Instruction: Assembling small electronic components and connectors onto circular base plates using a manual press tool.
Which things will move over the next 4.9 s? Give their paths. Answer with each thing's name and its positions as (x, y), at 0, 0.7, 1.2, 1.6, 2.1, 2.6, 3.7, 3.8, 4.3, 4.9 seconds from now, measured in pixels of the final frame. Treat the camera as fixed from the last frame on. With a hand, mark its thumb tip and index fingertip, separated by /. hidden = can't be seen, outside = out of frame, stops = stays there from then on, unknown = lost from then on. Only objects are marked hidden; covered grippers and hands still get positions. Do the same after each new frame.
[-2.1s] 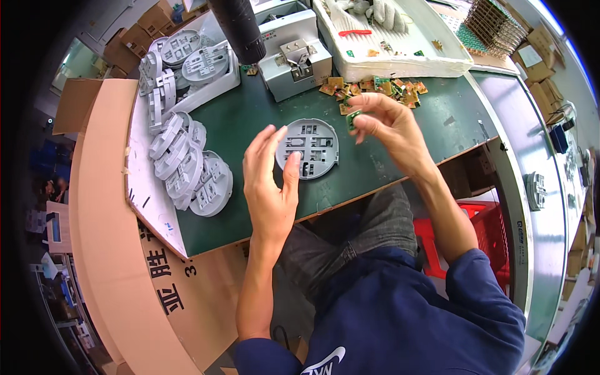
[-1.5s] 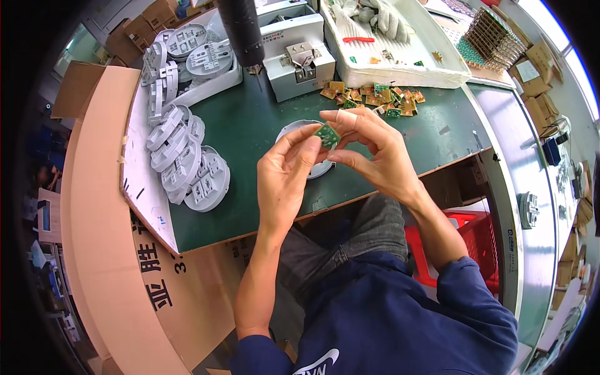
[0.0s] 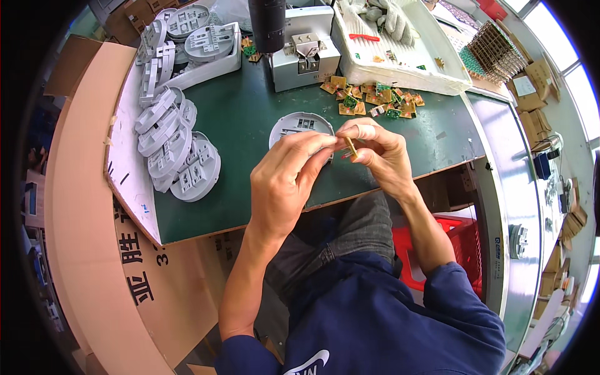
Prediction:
round grey plastic base plate: (301, 137) (301, 137) (306, 145) (307, 144) stops
small green circuit board: (350, 146) (320, 111) (304, 120) stops
black electric screwdriver: (268, 21) (268, 21) (268, 21) (268, 21) (268, 21) (243, 14) (322, 43) (322, 46) (311, 53) (295, 52)
left hand: (328, 152)/(329, 140) (326, 166)/(284, 110) (329, 165)/(289, 116) (330, 165)/(294, 121) (331, 164)/(294, 123) stops
right hand: (353, 159)/(340, 134) (327, 122)/(324, 102) (310, 127)/(308, 110) (314, 129)/(311, 114) (315, 121)/(310, 99) outside (287, 25)/(292, 1) (285, 28)/(289, 5) (274, 43)/(284, 35) (258, 55)/(274, 42)

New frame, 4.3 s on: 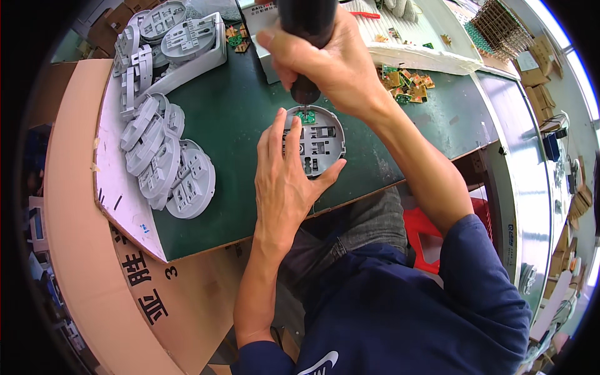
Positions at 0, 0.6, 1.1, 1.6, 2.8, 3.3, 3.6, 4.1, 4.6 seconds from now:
round grey plastic base plate: (313, 141) (314, 140) (314, 140) (305, 141) (515, 153) (516, 159) (519, 164) (534, 186) (534, 186)
black electric screwdriver: (306, 37) (286, 39) (291, 40) (285, 11) outside stops
round grey plastic base plate: (189, 38) (189, 38) (189, 38) (189, 38) (185, 35) (173, 110) (284, 140) (302, 134) (302, 134)
small green circuit board: hidden hidden hidden hidden hidden hidden hidden (398, 94) (348, 140)
left hand: (339, 161)/(294, 120) (339, 161)/(296, 120) (339, 161)/(294, 119) (312, 166)/(268, 125) (179, 35)/(179, 41) (174, 130)/(158, 127) (286, 175)/(275, 162) (294, 171)/(282, 148) (342, 151)/(338, 131)
right hand: (257, 31)/(270, 19) (238, 48)/(258, 29) (242, 45)/(259, 30) (239, 11)/(254, 5) (529, 154)/(526, 151) (530, 164)/(534, 161) (518, 131)/(519, 121) (397, 103)/(402, 94) (349, 154)/(353, 129)

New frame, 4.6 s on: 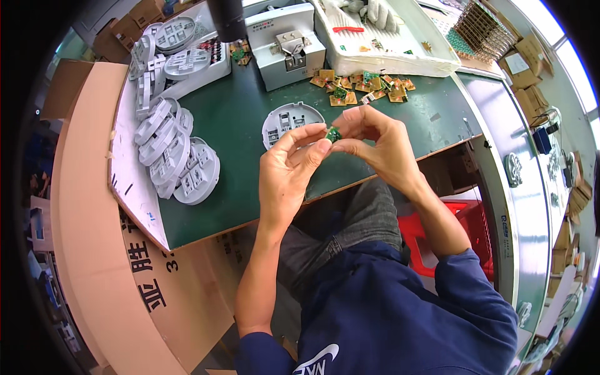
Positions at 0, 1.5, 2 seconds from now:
small green circuit board: (333, 135) (320, 102) (304, 109)
left hand: (327, 142)/(324, 128) (315, 163)/(274, 117) (303, 158)/(256, 114)
right hand: (335, 147)/(338, 126) (328, 118)/(320, 99) (308, 118)/(306, 101)

